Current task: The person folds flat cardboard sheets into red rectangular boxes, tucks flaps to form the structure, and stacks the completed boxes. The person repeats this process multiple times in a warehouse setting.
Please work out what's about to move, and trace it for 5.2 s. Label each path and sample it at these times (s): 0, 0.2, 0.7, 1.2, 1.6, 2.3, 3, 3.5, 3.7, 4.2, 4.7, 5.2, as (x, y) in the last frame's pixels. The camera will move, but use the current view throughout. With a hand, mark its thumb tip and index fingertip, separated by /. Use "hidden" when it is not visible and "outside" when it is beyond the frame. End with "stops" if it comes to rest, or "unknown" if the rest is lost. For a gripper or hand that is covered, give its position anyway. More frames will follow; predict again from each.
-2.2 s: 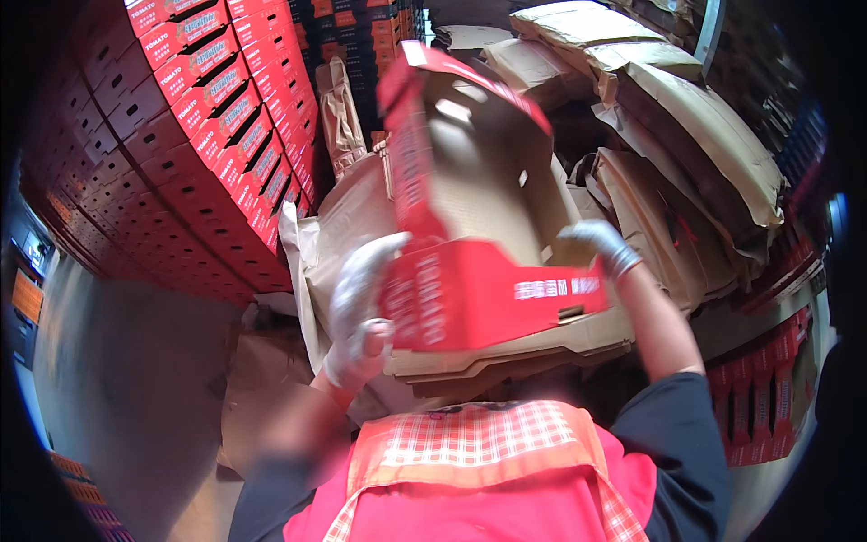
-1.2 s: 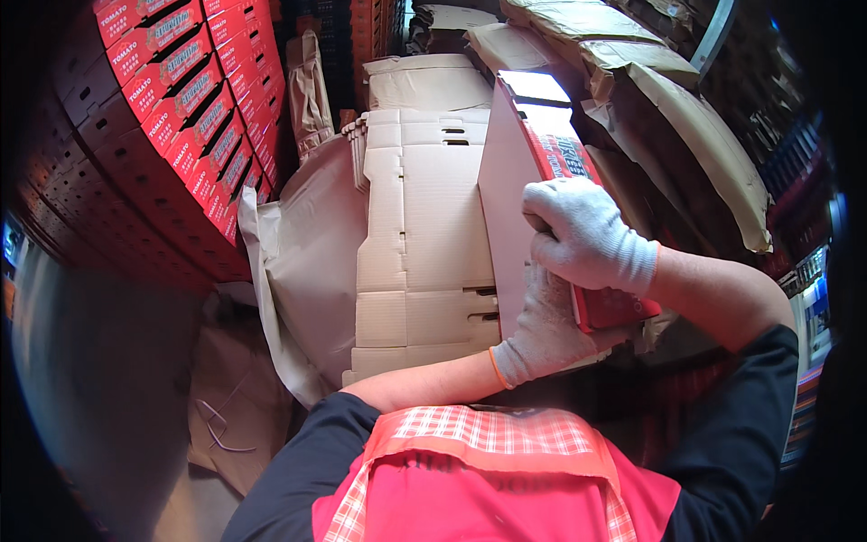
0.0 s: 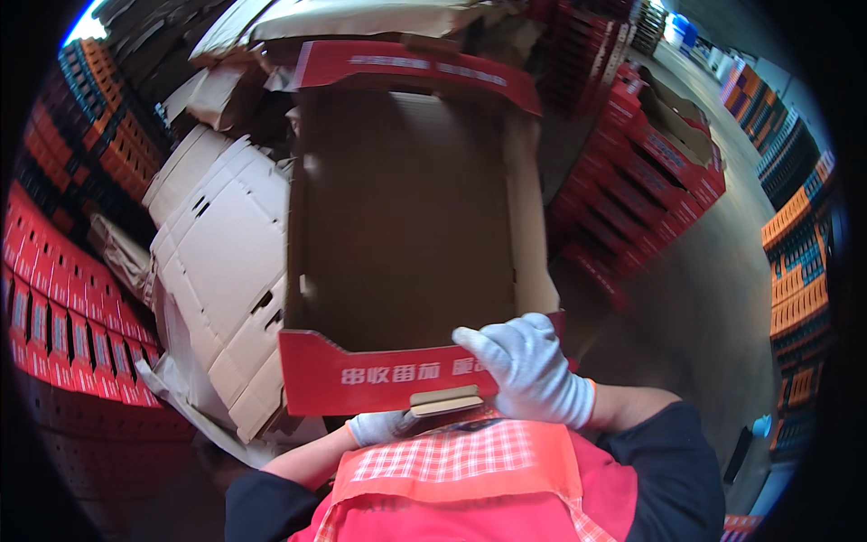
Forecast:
red cardboard tomato box: (413, 230) (563, 258) (577, 291) (575, 292) (558, 285) hidden hidden hidden hidden hidden hidden hidden
red cardboard tomato box folded from a flat sheet: (228, 264) (228, 264) (228, 264) (228, 264) (228, 264) (227, 261) (224, 271) (216, 297) (232, 300) (240, 261) (165, 297) (161, 294)
left hand: (437, 420)/(451, 402) (519, 397)/(531, 386) (522, 379)/(526, 375) (533, 401)/(541, 390) (339, 371)/(309, 349) (197, 347)/(208, 344) (246, 395)/(247, 374) (301, 399)/(302, 390) (290, 409)/(297, 412) (234, 353)/(230, 336) (334, 329)/(344, 315) (233, 240)/(184, 205)
right hand: (476, 373)/(460, 334) (555, 389)/(574, 332) (554, 368)/(571, 334) (549, 374)/(561, 342) (470, 340)/(458, 324) (337, 200)/(348, 191) (354, 224)/(336, 231) (372, 326)/(361, 320) (395, 316)/(385, 316) (323, 216)/(307, 212) (190, 265)/(158, 236) (193, 180)/(189, 154)

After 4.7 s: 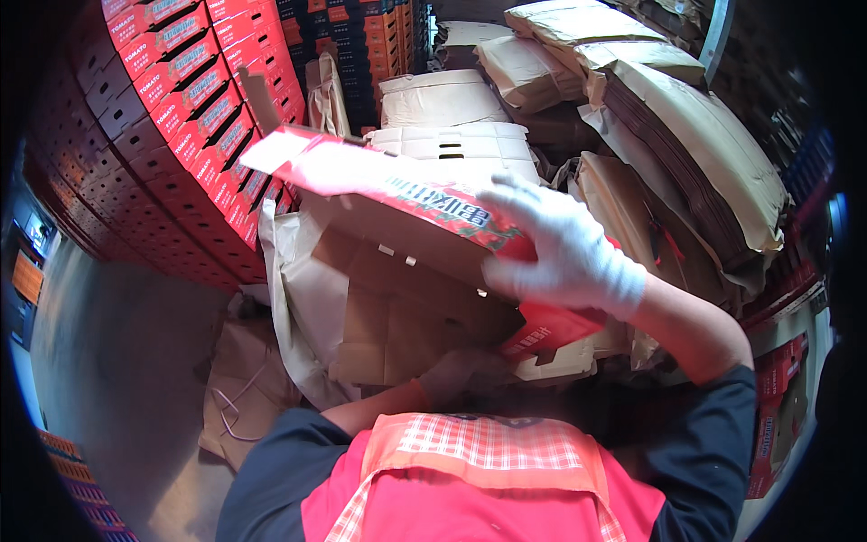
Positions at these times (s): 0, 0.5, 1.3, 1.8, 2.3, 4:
red cardboard tomato box folded from a flat sheet: (427, 244) (409, 224) (405, 235) (459, 215) (533, 204) (465, 263)
left hand: (500, 374)/(510, 365) (535, 266)/(496, 171) (531, 210)/(505, 153) (406, 418)/(367, 311) (563, 345)/(564, 258) (351, 301)/(362, 267)
right hand: (493, 256)/(479, 191) (532, 167)/(545, 140) (480, 158)/(493, 151) (561, 195)/(551, 185) (588, 234)/(578, 234) (548, 247)/(541, 238)

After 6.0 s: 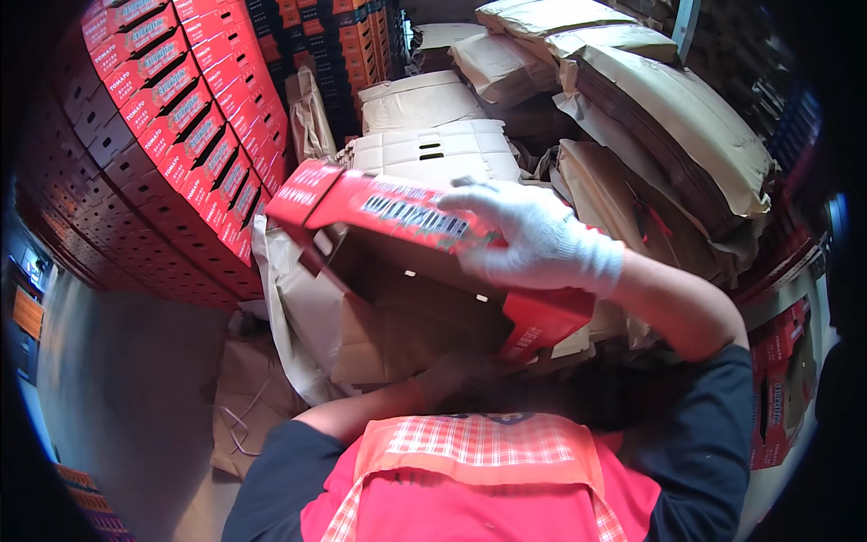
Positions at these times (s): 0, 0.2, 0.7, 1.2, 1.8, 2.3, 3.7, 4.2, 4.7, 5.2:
red cardboard tomato box folded from a flat sheet: (427, 264) (404, 262) (410, 262) (410, 272) (418, 278) (447, 204) (479, 196) (401, 261) (639, 340) (657, 467)
left hand: (496, 371)/(506, 355) (521, 350)/(497, 243) (536, 283)/(502, 225) (499, 215)/(449, 139) (426, 175)/(394, 127) (415, 422)/(365, 310) (566, 312)/(486, 221) (357, 352)/(335, 326) (457, 418)/(474, 396) (563, 502)/(583, 495)
right hand: (485, 232)/(467, 182) (479, 176)/(489, 150) (536, 186)/(556, 193) (478, 188)/(489, 174) (460, 122)/(458, 128) (543, 170)/(520, 150) (452, 200)/(440, 182) (436, 343)/(419, 298) (554, 456)/(611, 422) (598, 511)/(638, 494)

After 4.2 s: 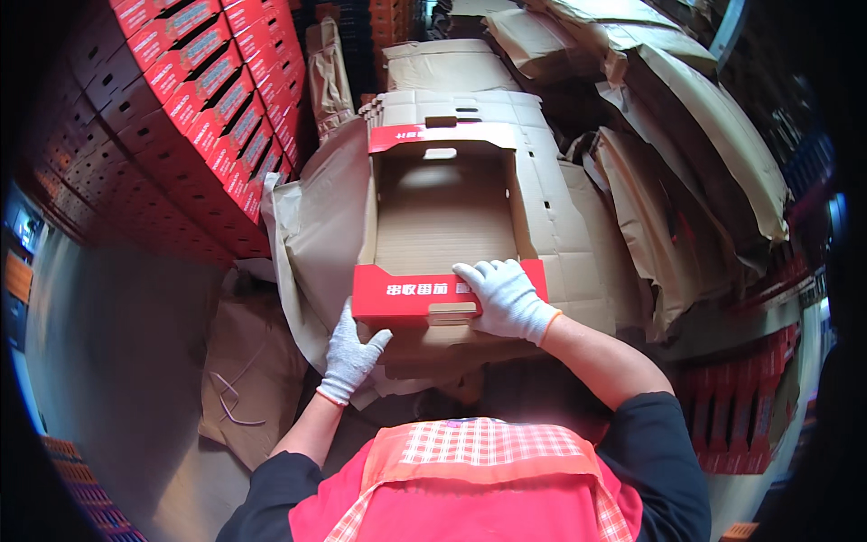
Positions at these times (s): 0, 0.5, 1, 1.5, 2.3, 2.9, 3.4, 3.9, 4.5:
red cardboard tomato box folded from a flat sheet: (444, 228) (674, 336) (653, 460) (649, 461) hidden hidden hidden hidden hidden
red cardboard tomato box folded from a flat sheet: (549, 224) (549, 224) (549, 224) (549, 224) (477, 200) (484, 205) (510, 214) (539, 271) (527, 217)
left hand: (386, 325)/(361, 294) (490, 400)/(506, 377) (564, 487)/(582, 481) (539, 496)/(563, 485) (379, 226)/(373, 227) (454, 242)/(434, 218) (429, 277)/(431, 268) (464, 406)/(460, 393) (428, 274)/(426, 259)
right hand: (474, 320)/(462, 270) (587, 442)/(645, 411) (599, 497)/(636, 484) (597, 493)/(624, 477) (555, 225)/(585, 218) (489, 271)/(506, 235) (578, 275)/(574, 258) (591, 381)/(577, 375) (602, 236)/(583, 211)

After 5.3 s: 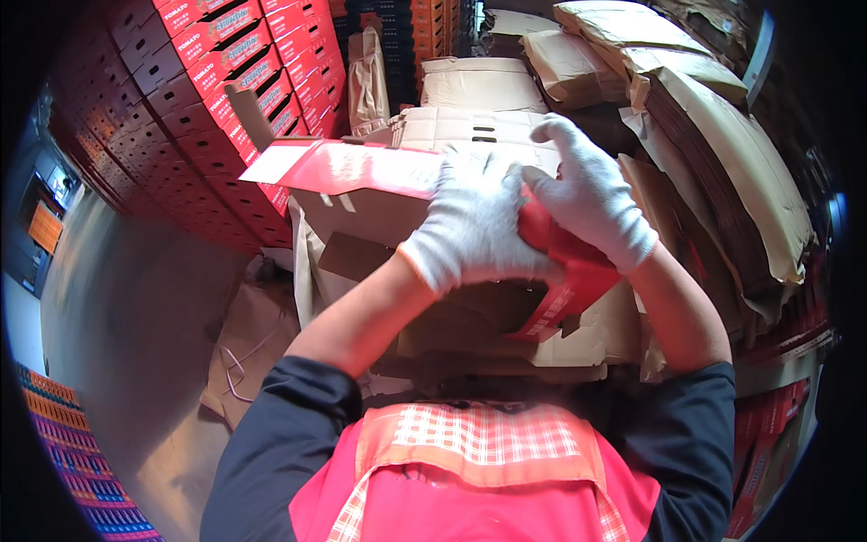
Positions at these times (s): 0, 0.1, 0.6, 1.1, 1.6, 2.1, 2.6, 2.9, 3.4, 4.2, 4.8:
red cardboard tomato box folded from a flat sheet: (433, 230) (436, 217) (432, 234) (452, 223) (541, 200) (548, 178) (517, 180) (466, 196) (493, 266) (500, 278) (538, 222)
left hand: (553, 279)/(523, 181) (560, 259)/(527, 174) (564, 289)/(528, 187) (432, 352)/(435, 242) (556, 323)/(573, 237) (613, 327)/(545, 205) (571, 326)/(512, 225) (543, 384)/(535, 304) (386, 295)/(418, 281) (390, 338)/(414, 312) (434, 288)/(447, 279)
right hand: (536, 160)/(546, 131) (556, 158)/(568, 129) (539, 169)/(552, 180) (540, 188)/(532, 133) (577, 253)/(566, 249) (571, 253)/(589, 237) (494, 106)/(495, 97) (477, 202)/(486, 187) (557, 363)/(540, 327) (571, 374)/(563, 326) (617, 233)/(602, 196)

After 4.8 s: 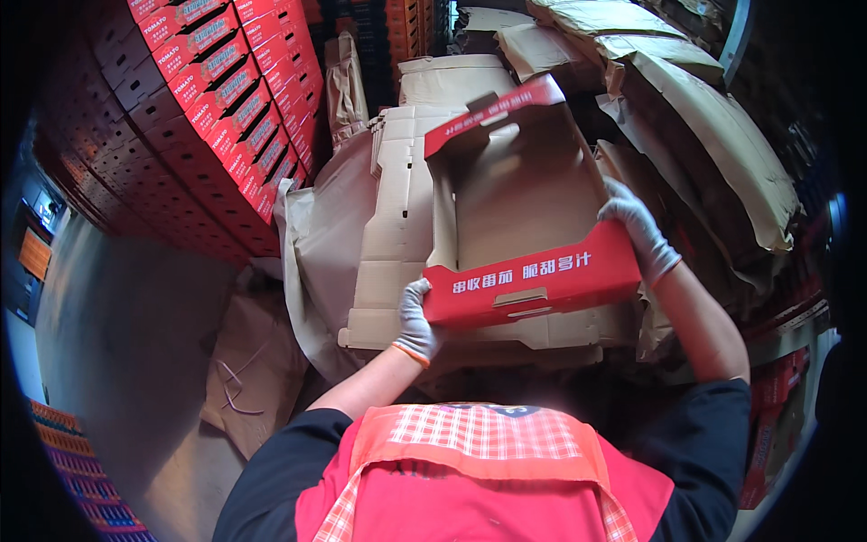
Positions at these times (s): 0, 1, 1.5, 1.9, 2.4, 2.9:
red cardboard tomato box folded from a flat sheet: (522, 210) (422, 246) (415, 254) (470, 219) (571, 197) (561, 199)
left hand: (423, 283)/(436, 274) (540, 275)/(518, 219) (454, 142)/(451, 104) (323, 332)/(336, 251) (622, 323)/(632, 233) (614, 338)/(589, 238)
right hand: (600, 215)/(583, 180) (544, 168)/(567, 177) (467, 225)/(448, 173) (560, 218)/(557, 213) (655, 197)/(646, 185) (555, 231)/(558, 222)

